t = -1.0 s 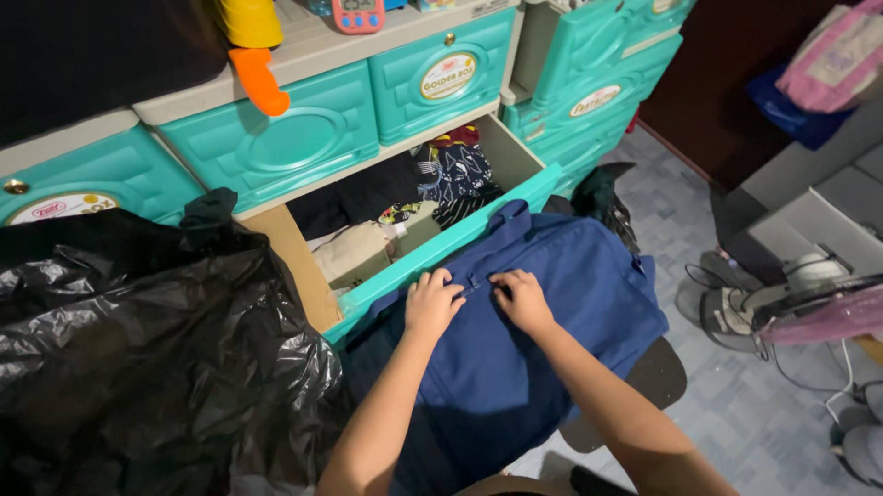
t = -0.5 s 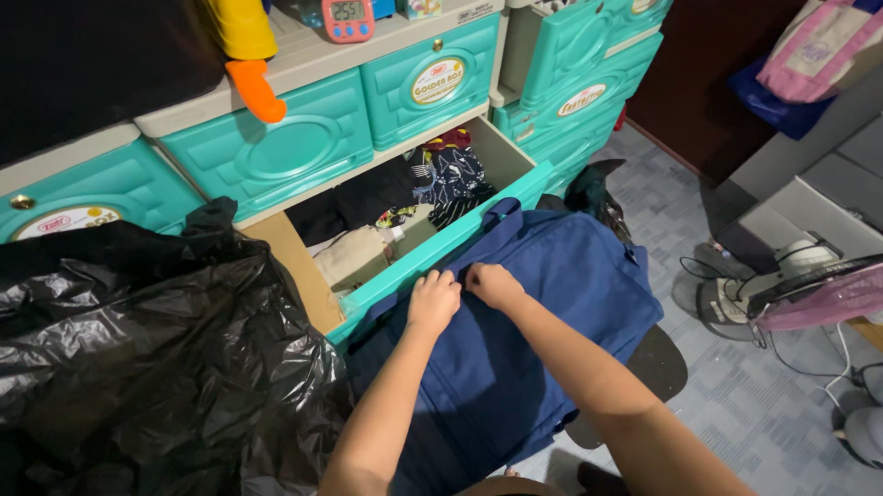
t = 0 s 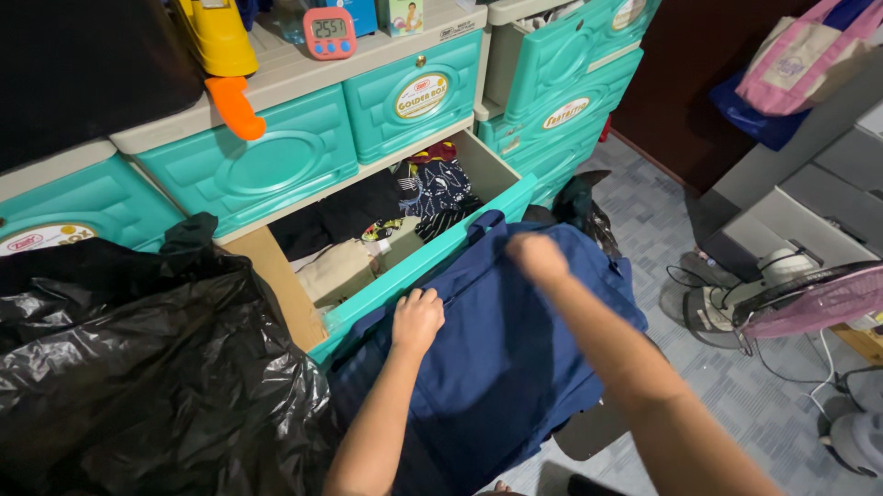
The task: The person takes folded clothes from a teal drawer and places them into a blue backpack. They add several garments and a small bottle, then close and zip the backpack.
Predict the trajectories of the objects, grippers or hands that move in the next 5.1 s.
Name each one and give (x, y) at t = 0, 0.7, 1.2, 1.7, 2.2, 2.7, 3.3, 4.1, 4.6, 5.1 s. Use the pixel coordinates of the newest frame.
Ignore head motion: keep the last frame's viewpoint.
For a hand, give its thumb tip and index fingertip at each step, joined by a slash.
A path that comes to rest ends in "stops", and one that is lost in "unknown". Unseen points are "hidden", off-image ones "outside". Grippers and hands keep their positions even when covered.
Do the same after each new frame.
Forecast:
navy blue backpack: (486, 347) (492, 343) (483, 342) (481, 337) (482, 337) (487, 339) (481, 357) (487, 363) (479, 364) (477, 364)
left hand: (439, 308)/(436, 312) (449, 306)/(442, 307) (558, 243)/(549, 230) (559, 235)/(551, 239) (552, 231)/(545, 237) (526, 229)/(518, 238) (474, 352)/(470, 321) (446, 311)/(442, 316) (423, 333)/(420, 333) (420, 340)/(407, 333)
right hand: (516, 251)/(514, 249) (590, 222)/(589, 221) (575, 237)/(573, 228) (585, 248)/(584, 244) (599, 270)/(610, 272) (654, 340)/(655, 334) (503, 330)/(490, 324) (492, 328)/(472, 298) (490, 324)/(475, 303) (481, 331)/(473, 318)

